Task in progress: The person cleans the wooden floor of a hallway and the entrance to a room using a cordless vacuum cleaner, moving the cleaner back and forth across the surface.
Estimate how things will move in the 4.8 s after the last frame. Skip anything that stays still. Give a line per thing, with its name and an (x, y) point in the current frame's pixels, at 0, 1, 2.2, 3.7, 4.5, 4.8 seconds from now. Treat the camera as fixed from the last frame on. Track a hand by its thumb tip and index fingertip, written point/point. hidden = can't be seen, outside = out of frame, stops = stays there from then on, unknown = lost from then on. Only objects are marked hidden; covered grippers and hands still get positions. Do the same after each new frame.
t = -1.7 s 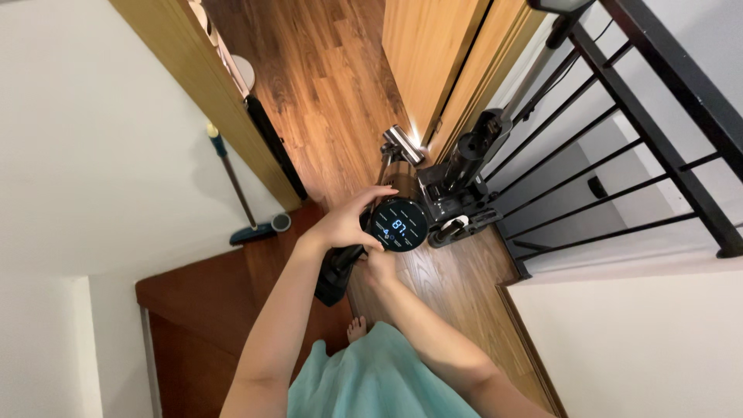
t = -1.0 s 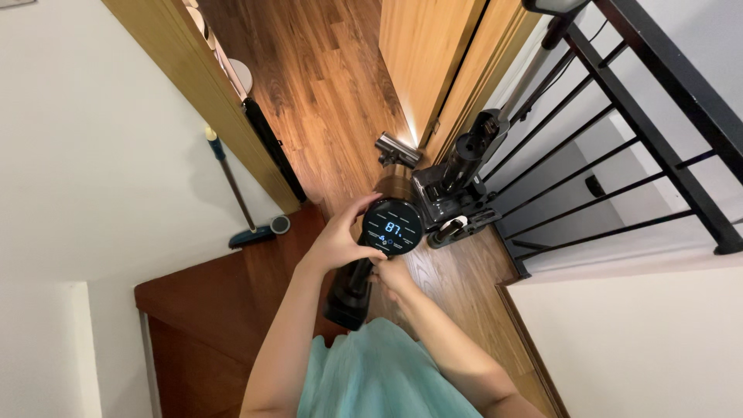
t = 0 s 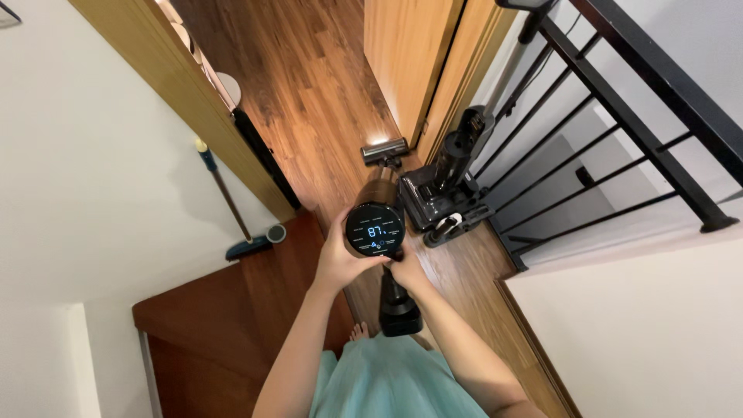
black cordless stick vacuum with round display: (376, 221) (383, 155) (388, 108) (378, 55) (376, 46) (380, 52)
left hand: (386, 262)/(350, 206) (389, 175)/(364, 125) (395, 117)/(372, 71) (379, 51)/(361, 13) (379, 45)/(361, 8) (382, 51)/(363, 13)
right hand: (384, 260)/(390, 236) (388, 197)/(387, 191) (390, 154)/(388, 150) (382, 104)/(381, 99) (379, 92)/(378, 88) (383, 99)/(382, 96)

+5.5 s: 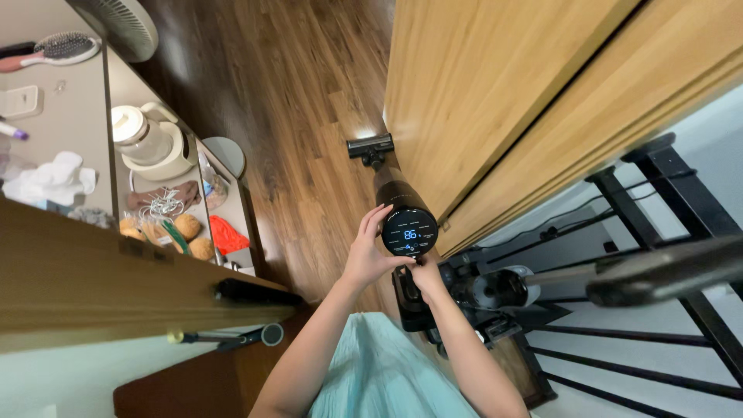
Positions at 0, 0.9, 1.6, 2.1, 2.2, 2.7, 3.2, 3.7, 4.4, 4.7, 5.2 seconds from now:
black cordless stick vacuum with round display: (406, 223) (434, 324) (427, 410) outside outside outside outside outside outside outside outside
left hand: (412, 262)/(389, 206) (449, 404)/(423, 334) outside outside outside outside outside outside outside outside outside
right hand: (407, 259)/(403, 257) (430, 346)/(428, 338) (419, 415)/(418, 404) outside outside outside outside outside outside outside outside

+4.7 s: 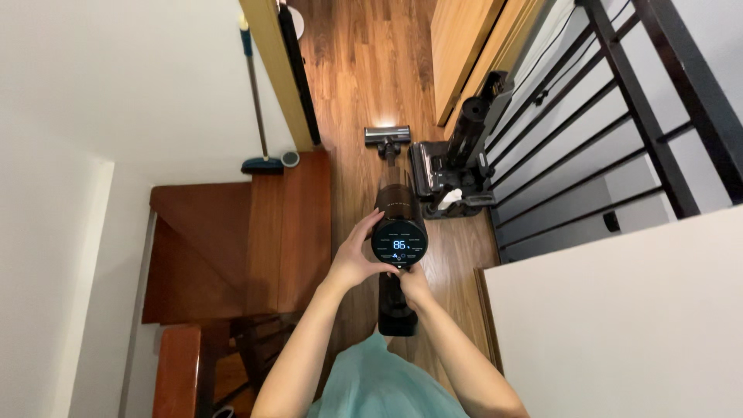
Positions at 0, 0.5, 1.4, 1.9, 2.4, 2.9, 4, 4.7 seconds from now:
black cordless stick vacuum with round display: (398, 232) (405, 181) (399, 92) (397, 81) (393, 71) (392, 30) outside outside
left hand: (396, 274)/(381, 212) (403, 209)/(392, 151) (395, 102)/(382, 50) (392, 90)/(380, 40) (390, 78)/(376, 30) (387, 31)/outside outside outside
right hand: (393, 269)/(393, 257) (395, 220)/(393, 212) (393, 138)/(392, 132) (391, 127)/(389, 121) (392, 121)/(391, 113) (388, 81)/(387, 76) (386, 39)/(386, 33) (390, 40)/(392, 39)

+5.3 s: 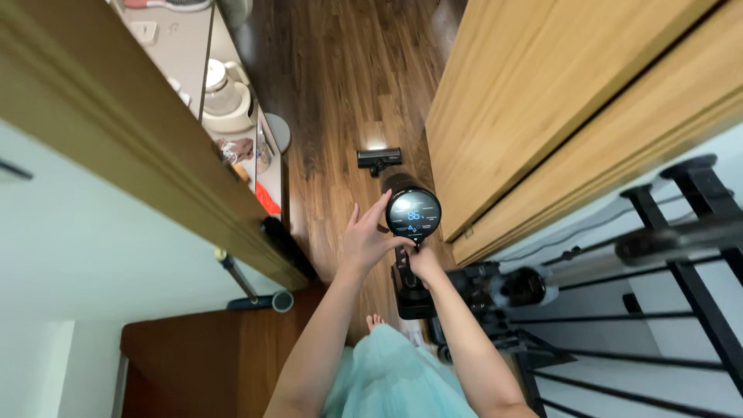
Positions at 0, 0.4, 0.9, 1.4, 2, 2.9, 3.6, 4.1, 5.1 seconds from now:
black cordless stick vacuum with round display: (412, 212) (418, 270) (418, 313) (440, 381) outside outside outside outside outside
left hand: (413, 248)/(387, 191) (419, 326)/(391, 261) (421, 389)/(391, 317) outside/(418, 391) outside outside outside outside outside
right hand: (407, 243)/(405, 245) (412, 296)/(411, 290) (411, 339)/(417, 324) (420, 397)/(425, 379) outside outside outside outside outside

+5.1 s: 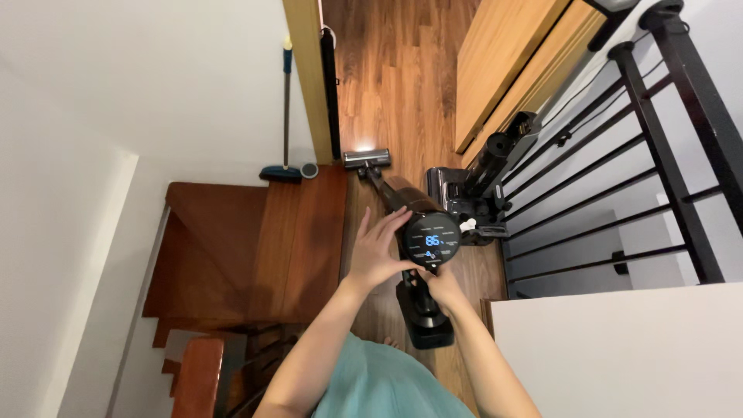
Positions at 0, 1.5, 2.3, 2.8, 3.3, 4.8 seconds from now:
black cordless stick vacuum with round display: (425, 231) (421, 222) (423, 162) (428, 106) (423, 67) outside
left hand: (419, 269)/(406, 212) (408, 255)/(416, 198) (416, 182)/(413, 128) (422, 117)/(422, 64) (415, 71)/(415, 20) outside
right hand: (422, 270)/(423, 258) (407, 258)/(409, 246) (414, 206)/(414, 197) (416, 152)/(414, 147) (412, 118)/(410, 113) (406, 47)/(404, 48)

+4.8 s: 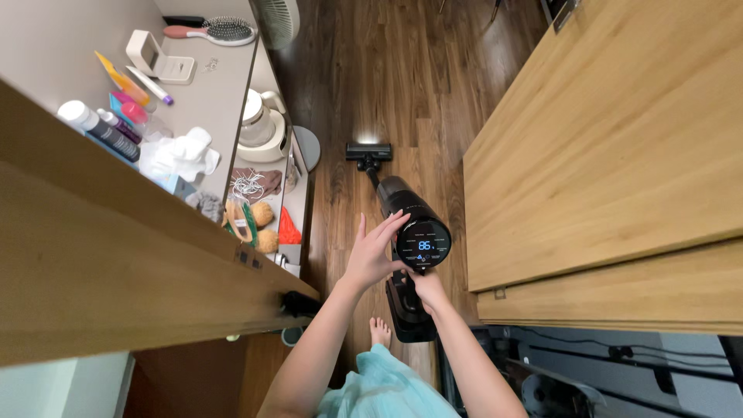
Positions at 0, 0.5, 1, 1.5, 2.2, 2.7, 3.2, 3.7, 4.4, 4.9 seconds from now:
black cordless stick vacuum with round display: (418, 235) (412, 197) (404, 169) (401, 192) (408, 268) (410, 325) (430, 397) outside outside outside
left hand: (409, 269)/(406, 216) (403, 223)/(401, 172) (396, 193)/(393, 143) (388, 217)/(387, 167) (393, 310)/(389, 258) (395, 384)/(387, 332) outside outside outside outside
right hand: (407, 267)/(404, 265) (402, 232)/(399, 228) (395, 204)/(392, 202) (391, 225)/(389, 224) (402, 299)/(400, 291) (402, 347)/(400, 341) (419, 408)/(416, 402) outside outside outside

